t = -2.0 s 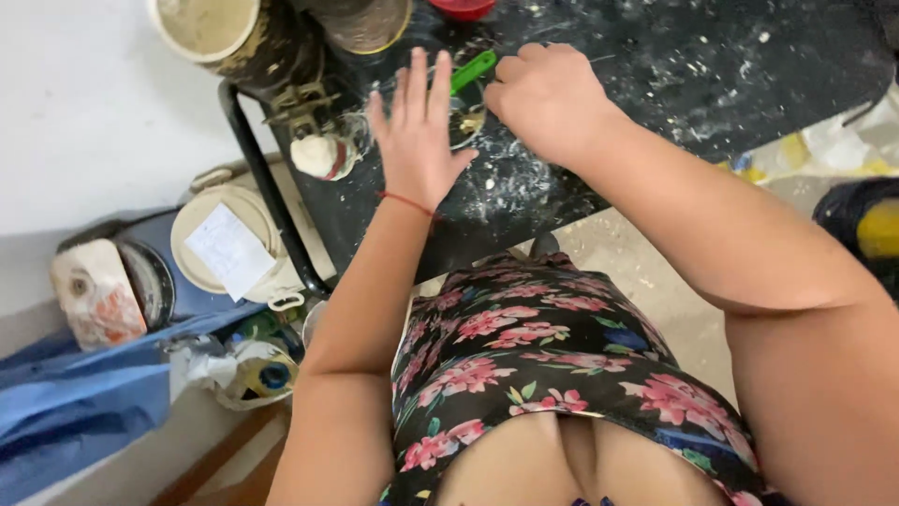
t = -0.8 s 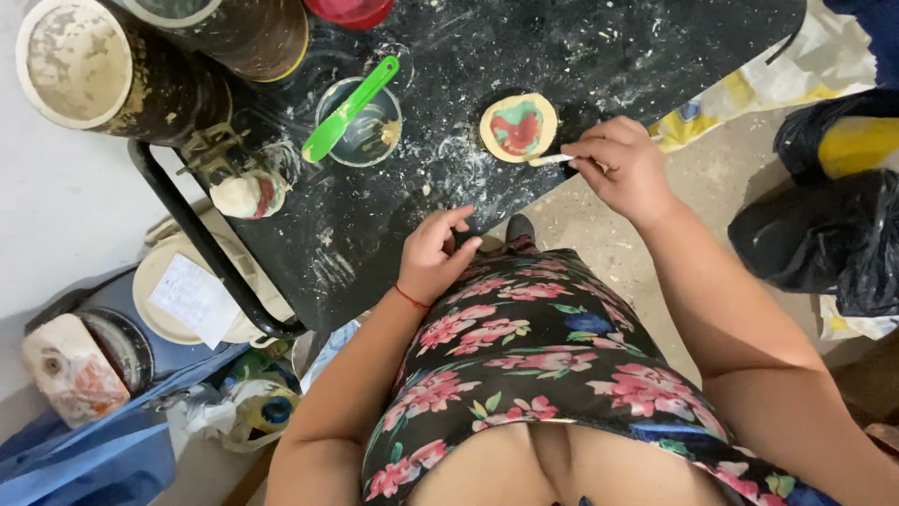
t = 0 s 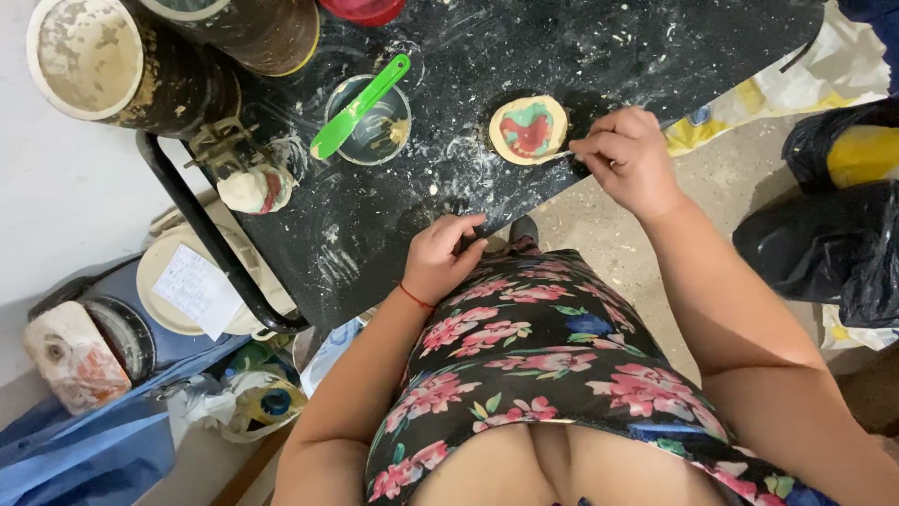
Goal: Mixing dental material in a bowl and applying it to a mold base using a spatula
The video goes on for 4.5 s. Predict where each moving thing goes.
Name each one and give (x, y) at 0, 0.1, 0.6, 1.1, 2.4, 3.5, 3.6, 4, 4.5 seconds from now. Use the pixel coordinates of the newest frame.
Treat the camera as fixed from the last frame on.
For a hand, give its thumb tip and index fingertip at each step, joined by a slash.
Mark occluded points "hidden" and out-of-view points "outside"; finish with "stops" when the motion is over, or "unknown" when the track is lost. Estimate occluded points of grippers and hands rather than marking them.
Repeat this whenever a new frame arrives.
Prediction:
metal wax knife with dark wooden handle: (584, 150) (582, 150) (584, 148) (587, 145) (511, 146) (583, 120) stops
left hand: (482, 242)/(484, 221) (482, 242)/(484, 222) (481, 241)/(486, 222) (481, 240)/(486, 221) (427, 171)/(362, 114) (524, 190)/(529, 149) (523, 190)/(529, 149) (517, 186)/(530, 151) (516, 184)/(530, 152)
right hand: (579, 151)/(576, 151) (575, 152)/(570, 154) (583, 148)/(577, 151) (583, 146)/(581, 146) (515, 154)/(502, 137) (549, 127)/(557, 122) stops

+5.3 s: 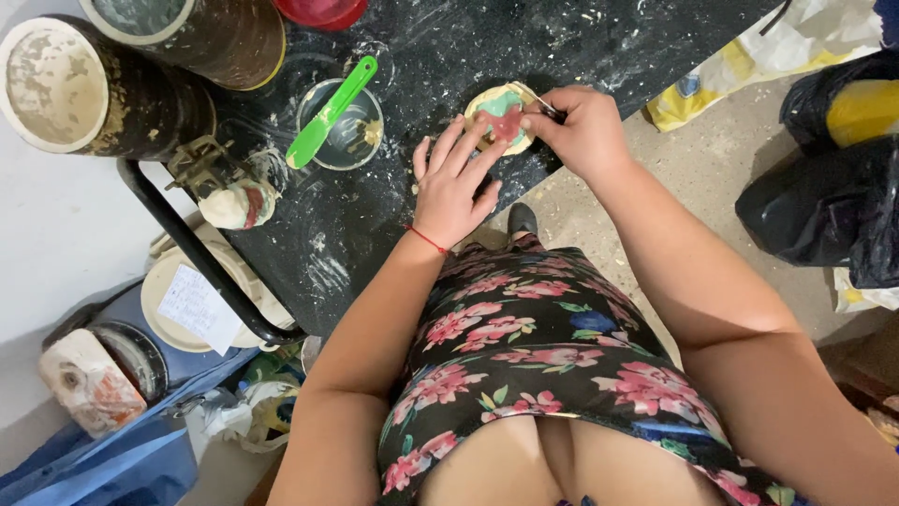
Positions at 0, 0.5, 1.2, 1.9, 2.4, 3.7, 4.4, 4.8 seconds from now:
metal wax knife with dark wooden handle: (556, 112) (579, 89) (574, 140) (574, 146) (408, 131) (554, 175) (455, 113) (581, 145)
left hand: (497, 178)/(504, 142) (496, 179)/(483, 128) (505, 159)/(483, 75) (488, 191)/(450, 123) (385, 135)/(308, 59) (442, 189)/(400, 121) (401, 146)/(318, 65) (521, 184)/(473, 78)
right hand: (519, 118)/(524, 113) (554, 92)/(562, 72) (570, 140)/(564, 129) (566, 152)/(562, 138) (436, 152)/(424, 138) (553, 180)/(546, 167) (458, 124)/(449, 107) (581, 124)/(565, 142)

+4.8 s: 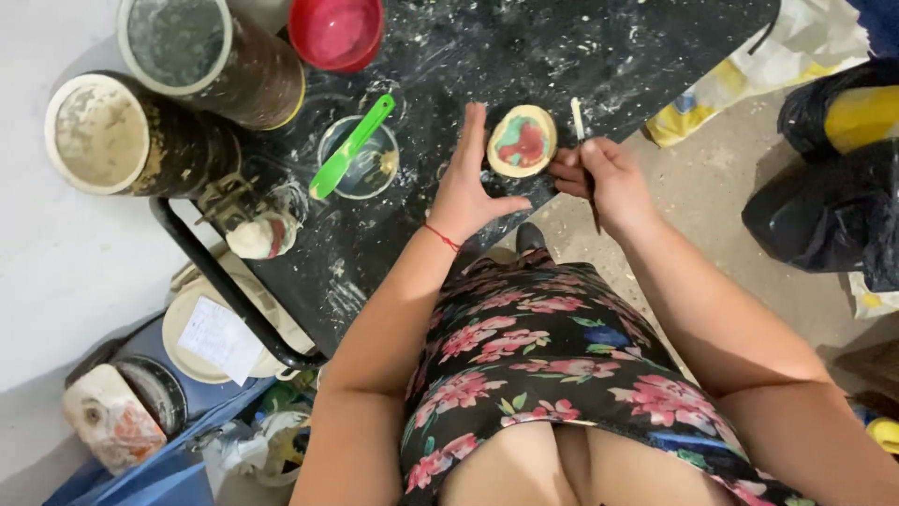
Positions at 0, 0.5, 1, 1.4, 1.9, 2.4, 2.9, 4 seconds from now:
metal wax knife with dark wooden handle: (586, 162) (581, 99) (592, 137) (588, 109) (584, 106) (583, 104) (585, 106) (399, 114)
left hand: (531, 201)/(481, 105) (525, 246)/(483, 173) (499, 235)/(486, 209) (495, 230)/(489, 211) (499, 224)/(494, 208) (499, 226)/(495, 212) (500, 228)/(496, 217) (408, 155)/(330, 99)
right hand: (585, 142)/(570, 159) (577, 102)/(578, 107) (577, 148)/(581, 141) (569, 127)/(575, 120) (565, 124)/(568, 121) (567, 116)/(568, 114) (568, 117)/(569, 114) (436, 117)/(407, 113)

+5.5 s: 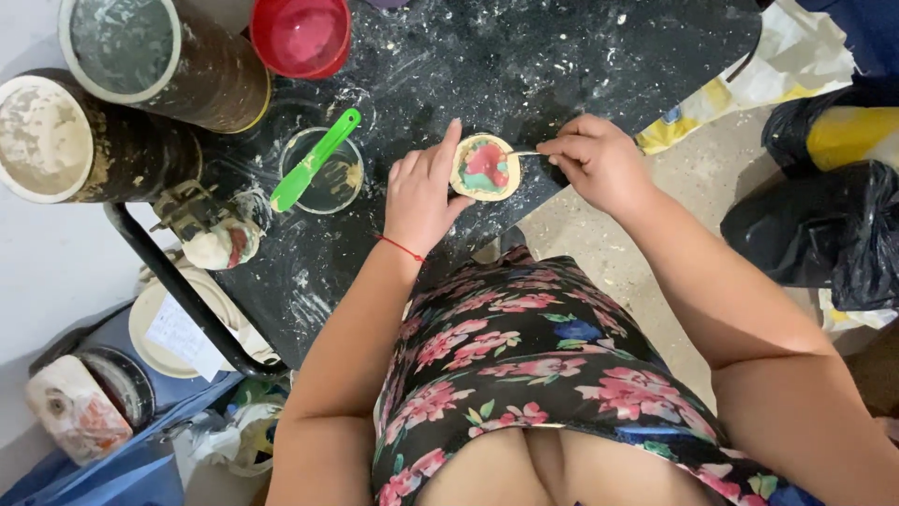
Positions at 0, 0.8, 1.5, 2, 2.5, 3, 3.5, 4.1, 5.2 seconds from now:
metal wax knife with dark wooden handle: (556, 153) (575, 189) (526, 225) (370, 181) (541, 169) (497, 230) (522, 233) (564, 200) (583, 134)
left hand: (467, 201)/(452, 124) (504, 209)/(461, 132) (472, 246)/(428, 164) (374, 186)/(287, 116) (415, 224)/(361, 152) (453, 273)/(451, 252) (453, 269)/(450, 254) (450, 269)/(446, 255) (406, 202)/(329, 139)
right hand: (551, 154)/(543, 147) (570, 189)/(562, 176) (522, 224)/(518, 213) (384, 196)/(363, 173) (534, 177)/(536, 160) (487, 236)/(488, 217) (520, 235)/(517, 221) (565, 207)/(559, 192) (575, 142)/(570, 127)

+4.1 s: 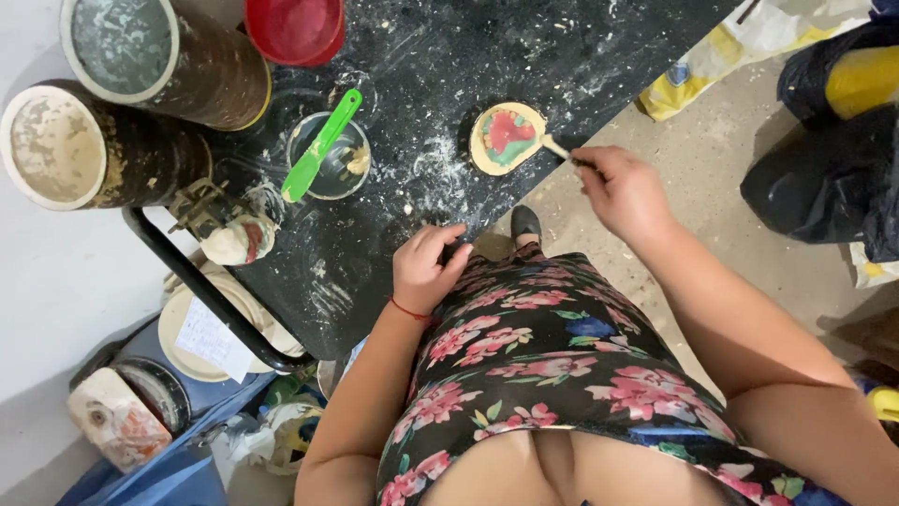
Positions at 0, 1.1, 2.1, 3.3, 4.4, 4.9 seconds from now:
metal wax knife with dark wooden handle: (580, 163) (595, 89) (576, 174) (405, 166) (557, 132) (552, 143)
left hand: (469, 245)/(464, 230) (419, 180)/(337, 120) (478, 205)/(452, 158) (373, 170)/(292, 111) (489, 257)/(480, 228) (473, 256)/(471, 239)
right hand: (582, 170)/(574, 155) (587, 99)/(580, 83) (575, 180)/(566, 167) (431, 182)/(406, 171) (548, 145)/(540, 135) (548, 145)/(545, 142)

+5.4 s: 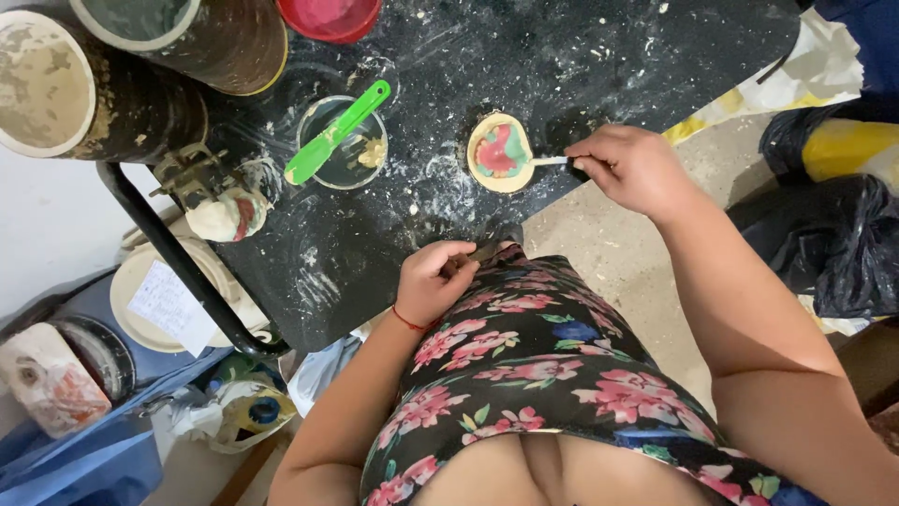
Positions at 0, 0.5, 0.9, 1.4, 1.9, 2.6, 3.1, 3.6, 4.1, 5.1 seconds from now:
metal wax knife with dark wooden handle: (579, 160) (569, 119) (580, 151) (563, 179) (414, 163) (467, 120) (621, 64) (641, 65) (641, 65) hidden
pink and green dental mold with cream plaster base: (500, 153) (500, 153) (500, 153) (500, 153) (500, 153) (500, 153) (500, 153) (507, 154) (524, 145) outside
left hand: (474, 263)/(475, 247) (472, 262)/(473, 249) (472, 263)/(474, 247) (443, 265)/(438, 245) (395, 167)/(323, 81) (399, 155)/(323, 80) (526, 217)/(446, 143) (521, 200)/(469, 101) (528, 187)/(518, 76) outside
right hand: (572, 160)/(569, 158) (565, 126)/(560, 112) (572, 158)/(571, 150) (564, 189)/(557, 178) (436, 186)/(418, 164) (469, 117)/(462, 123) (616, 76)/(613, 55) (636, 113)/(637, 78) (711, 214)/(719, 188) outside

